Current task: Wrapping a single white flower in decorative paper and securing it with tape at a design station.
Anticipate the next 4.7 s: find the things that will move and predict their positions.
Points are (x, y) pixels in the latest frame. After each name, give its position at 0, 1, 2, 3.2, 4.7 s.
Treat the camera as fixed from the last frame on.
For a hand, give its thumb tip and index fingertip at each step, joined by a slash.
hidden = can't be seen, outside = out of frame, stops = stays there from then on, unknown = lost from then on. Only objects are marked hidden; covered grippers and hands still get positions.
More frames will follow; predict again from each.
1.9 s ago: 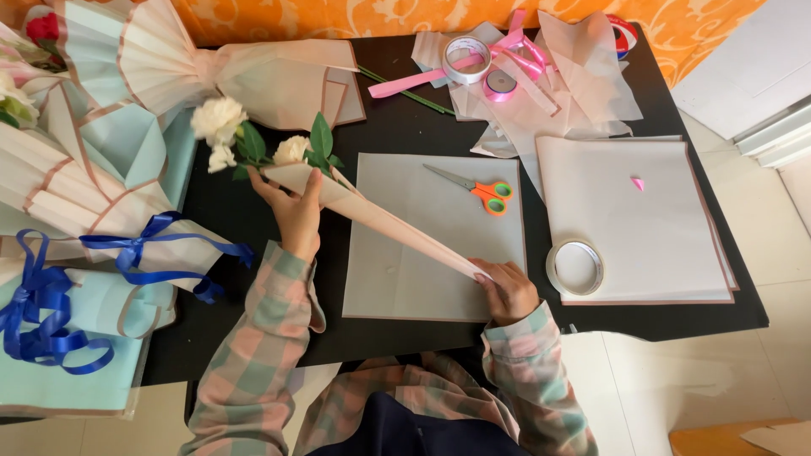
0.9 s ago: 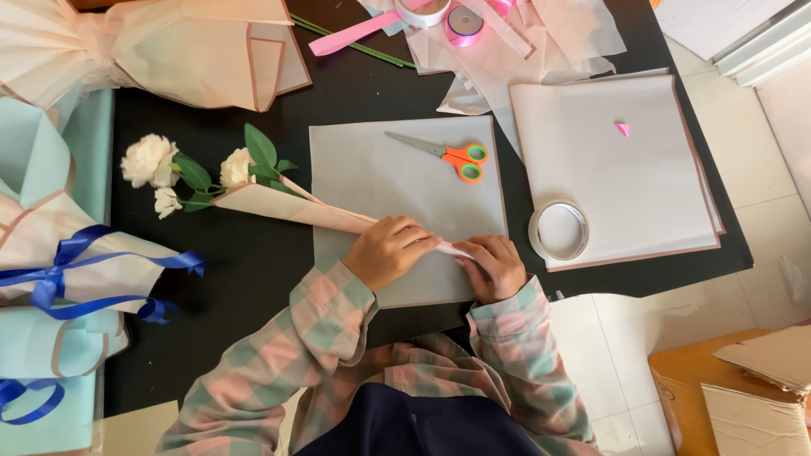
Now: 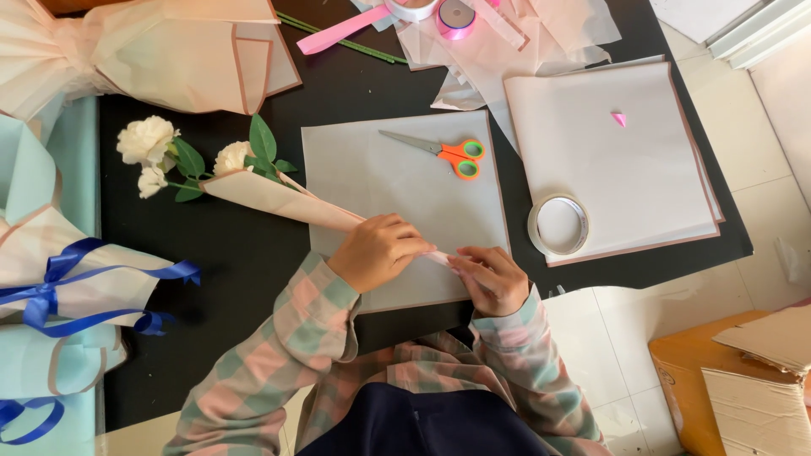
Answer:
white flower wrapped in pale pink paper: (294, 205) (296, 240) (293, 243) (301, 244) (301, 244)
roll of clear tape: (558, 224) (558, 224) (558, 224) (448, 282) (407, 323)
left hand: (422, 244)/(425, 252) (438, 265)/(436, 260) (437, 265)/(438, 267) (420, 258)/(433, 240) (403, 337)/(409, 329)
right hand: (458, 264)/(450, 261) (460, 265)/(459, 262) (524, 252)/(533, 239) (468, 310)/(465, 301) (429, 325)/(429, 298)

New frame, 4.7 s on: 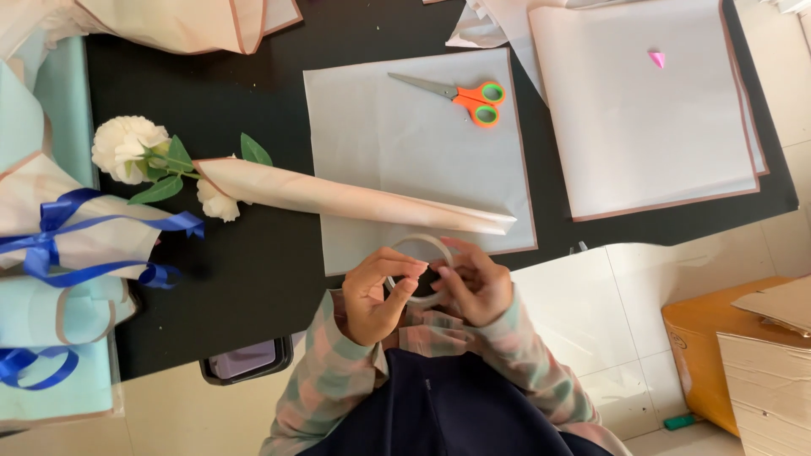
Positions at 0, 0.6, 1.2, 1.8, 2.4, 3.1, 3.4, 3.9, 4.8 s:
left hand: (417, 277)/(423, 270) (467, 323)/(475, 321) (553, 306)/(553, 294) (547, 288)/(545, 276) (546, 287)/(542, 276) (462, 286)/(464, 279) (360, 228)/(357, 223) (369, 218)/(365, 219) (555, 304)/(562, 291)
right hand: (444, 270)/(443, 243) (476, 327)/(467, 322) (612, 275)/(612, 273) (615, 237)/(632, 242) (628, 235)/(643, 246) (491, 267)/(493, 258) (464, 219)/(455, 206) (466, 226)/(465, 224) (581, 285)/(575, 287)

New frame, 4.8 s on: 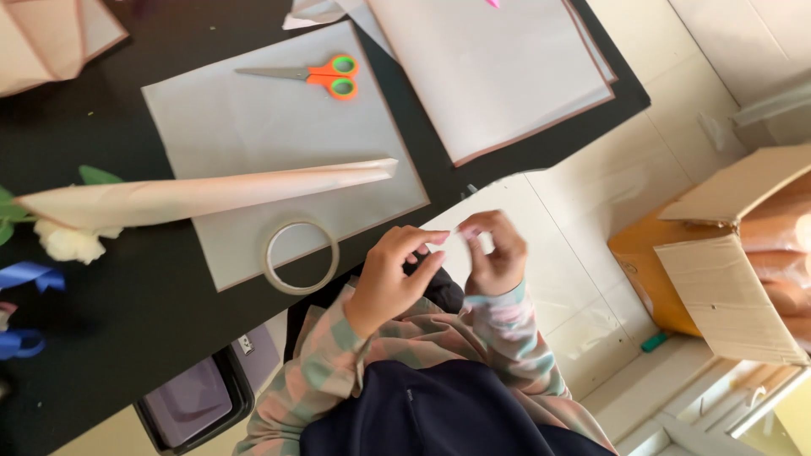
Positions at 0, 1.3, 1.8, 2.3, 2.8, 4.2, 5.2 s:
roll of clear tape: (300, 255) (300, 255) (300, 255) (296, 267) (310, 261) (308, 270) (312, 268)
left hand: (444, 252)/(447, 237) (463, 220)/(459, 198) (398, 261)/(393, 244) (299, 302)/(262, 267) (282, 271)/(275, 257) (284, 277)/(275, 264) (285, 271)/(278, 257)
right hand: (462, 225)/(459, 229) (513, 173)/(522, 169) (403, 240)/(397, 236) (321, 285)/(318, 274) (333, 270)/(321, 248) (326, 250)/(319, 259) (331, 263)/(322, 267)

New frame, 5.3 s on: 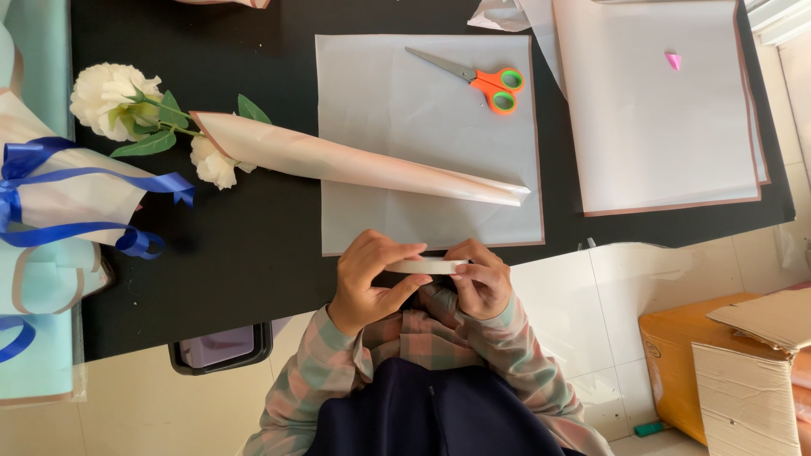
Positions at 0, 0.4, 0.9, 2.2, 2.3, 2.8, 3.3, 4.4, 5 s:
roll of clear tape: (427, 266) (439, 261) (462, 217) (448, 211) (449, 211) (455, 216) (452, 215) stops
left hand: (428, 273)/(427, 248) (423, 261)/(427, 248) (447, 209)/(451, 201) (427, 208)/(436, 194) (425, 204)/(432, 190) (435, 206)/(447, 197) (422, 196)/(447, 208) (425, 198)/(449, 208) (441, 237)/(437, 235)
right hand: (458, 270)/(454, 270) (464, 268)/(464, 270) (471, 222)/(484, 222) (459, 220)/(458, 215) (461, 219)/(470, 213) (466, 223)/(472, 224) (466, 223)/(465, 225) (465, 220)/(458, 221) (461, 221)/(469, 206)

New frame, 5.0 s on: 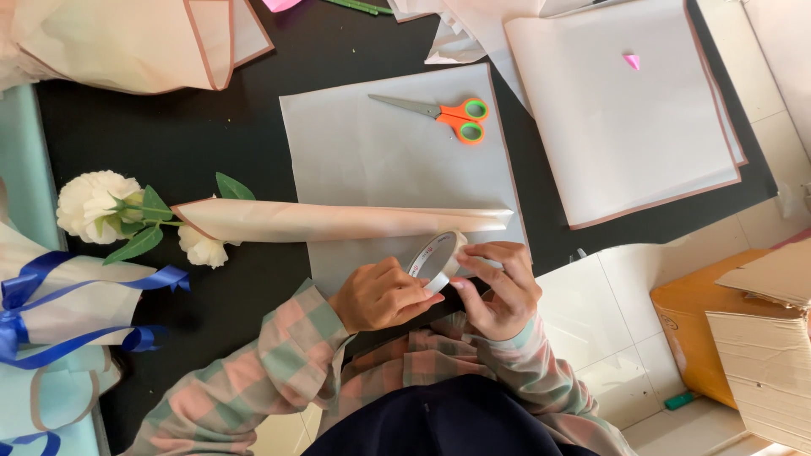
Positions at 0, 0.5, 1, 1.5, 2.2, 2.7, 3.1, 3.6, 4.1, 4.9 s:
roll of clear tape: (436, 262) (431, 271) (428, 309) (424, 299) (462, 254) (468, 206) (471, 216) (461, 236) (470, 262) (464, 262)
orange and green scissors: (438, 114) (438, 114) (438, 114) (438, 114) (438, 114) (442, 119) (452, 117) (538, 223) (560, 277) (574, 261)
left hand: (433, 292)/(430, 293) (442, 304)/(426, 311) (453, 348)/(447, 266) (449, 319)/(448, 268) (486, 256)/(490, 208) (496, 210)/(500, 166) (501, 216)/(502, 170) (491, 213)/(504, 193) (500, 234)/(517, 219) (493, 236)/(506, 224)
right hand: (450, 277)/(455, 258) (451, 277)/(452, 277) (453, 280)/(449, 285) (458, 260)/(454, 266) (497, 151)/(490, 145) (470, 135)/(465, 118) (479, 146)/(476, 117) (526, 271)/(528, 233) (577, 318)/(564, 279) (607, 290)/(583, 257)

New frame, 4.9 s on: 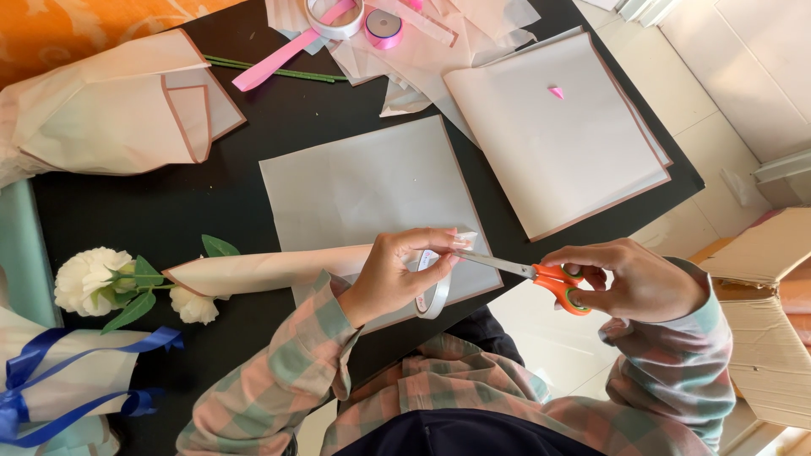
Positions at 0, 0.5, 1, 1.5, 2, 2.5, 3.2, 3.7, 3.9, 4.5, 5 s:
roll of clear tape: (432, 286) (432, 286) (428, 287) (426, 285) (430, 290) (453, 299) (471, 311) (482, 316) (544, 270) (578, 196) (574, 200)
orange and green scissors: (533, 272) (530, 267) (530, 243) (452, 203) stops
left hand: (454, 260)/(462, 248) (453, 259)/(462, 247) (450, 258)/(457, 214) (441, 253)/(438, 191) (443, 259)/(427, 182) (460, 273)/(409, 192) (475, 304)/(422, 204) (456, 259)/(421, 200) (467, 270)/(458, 216) (494, 286)/(503, 250) (469, 295)/(494, 277)
right hand: (567, 294)/(541, 267) (565, 289)/(536, 259) (561, 261)/(539, 234) (477, 226)/(475, 213) (458, 238)/(456, 229) (443, 316)/(470, 290) (455, 339)/(490, 331) (477, 353)/(494, 340) (518, 298)/(532, 288) (546, 216)/(543, 208) (489, 278)/(487, 272)

